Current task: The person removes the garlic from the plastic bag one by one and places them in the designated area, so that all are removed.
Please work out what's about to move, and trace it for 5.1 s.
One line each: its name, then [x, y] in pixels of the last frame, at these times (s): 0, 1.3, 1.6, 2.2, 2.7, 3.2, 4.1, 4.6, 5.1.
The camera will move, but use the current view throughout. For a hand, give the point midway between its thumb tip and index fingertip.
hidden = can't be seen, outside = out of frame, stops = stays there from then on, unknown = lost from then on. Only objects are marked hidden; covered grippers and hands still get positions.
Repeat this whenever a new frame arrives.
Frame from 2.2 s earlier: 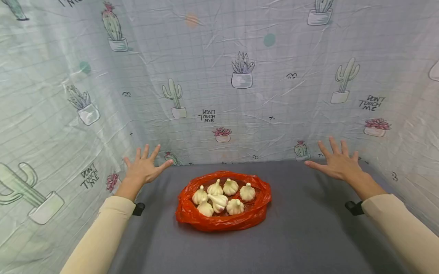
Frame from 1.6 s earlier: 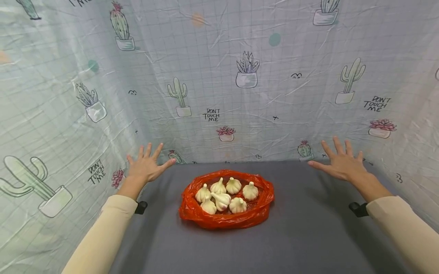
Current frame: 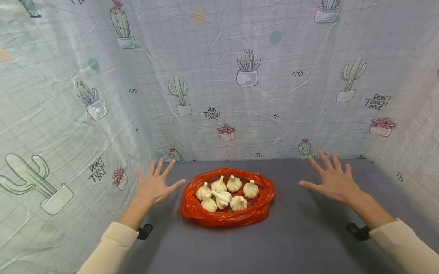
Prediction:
left hand: [177, 170] [184, 181] [183, 183] [186, 186] stops
right hand: [305, 169] [251, 187] [244, 189] [238, 195] [235, 203] [234, 206] [238, 201] [238, 201] [246, 193]

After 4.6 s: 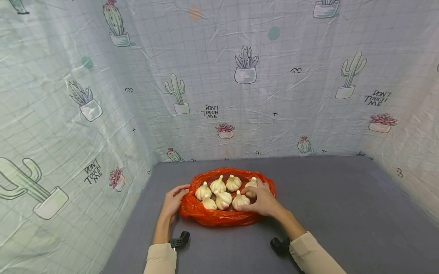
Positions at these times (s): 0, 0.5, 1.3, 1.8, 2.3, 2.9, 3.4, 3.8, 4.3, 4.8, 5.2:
white garlic bulb: [252, 186] [256, 183] [264, 182] [270, 181] [283, 175] [290, 172] stops
right hand: [238, 201] [246, 193] [262, 177] [267, 181] [280, 175] [288, 170] [288, 170] [287, 170] [288, 171] [294, 164] [279, 163]

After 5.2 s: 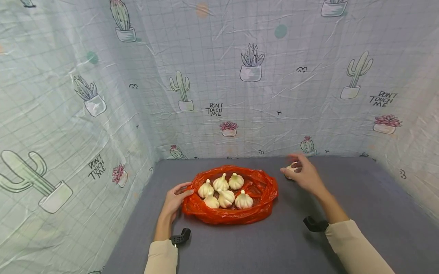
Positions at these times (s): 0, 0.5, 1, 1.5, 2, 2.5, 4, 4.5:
white garlic bulb: [244, 201] [244, 201] [244, 201] [244, 200] [244, 201] [245, 199] [275, 177] [288, 172]
right hand: [283, 163] [253, 182] [244, 192] [241, 197] [241, 200] [243, 199] [274, 176] [286, 171]

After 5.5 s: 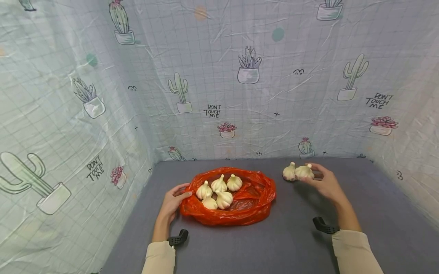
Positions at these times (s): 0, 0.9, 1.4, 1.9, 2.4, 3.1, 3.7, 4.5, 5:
white garlic bulb: [305, 173] [308, 181] [308, 182] stops
right hand: [303, 171] [308, 180] [309, 181] [309, 181] [309, 181] [309, 170] [276, 171] [232, 199] [224, 196]

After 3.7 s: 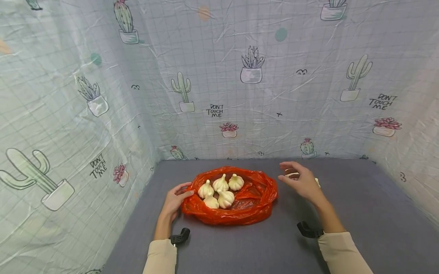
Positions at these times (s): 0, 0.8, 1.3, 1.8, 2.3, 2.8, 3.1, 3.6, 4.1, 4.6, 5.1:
white garlic bulb: [226, 199] [226, 199] [226, 199] [226, 199] [226, 200] [229, 197] [232, 195] [243, 194] [256, 193] [270, 188] [283, 182]
right hand: [278, 171] [234, 199] [225, 196] [224, 198] [224, 199] [226, 194] [230, 194] [240, 193] [254, 193] [269, 187] [283, 180]

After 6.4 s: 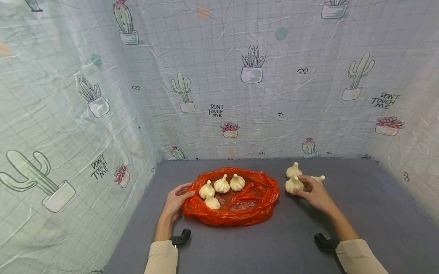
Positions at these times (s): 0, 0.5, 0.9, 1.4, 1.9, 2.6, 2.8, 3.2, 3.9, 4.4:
right hand: [294, 183] [296, 184] [295, 185] [295, 186] [294, 185] [297, 184] [298, 180] [288, 179] [250, 183] [240, 181]

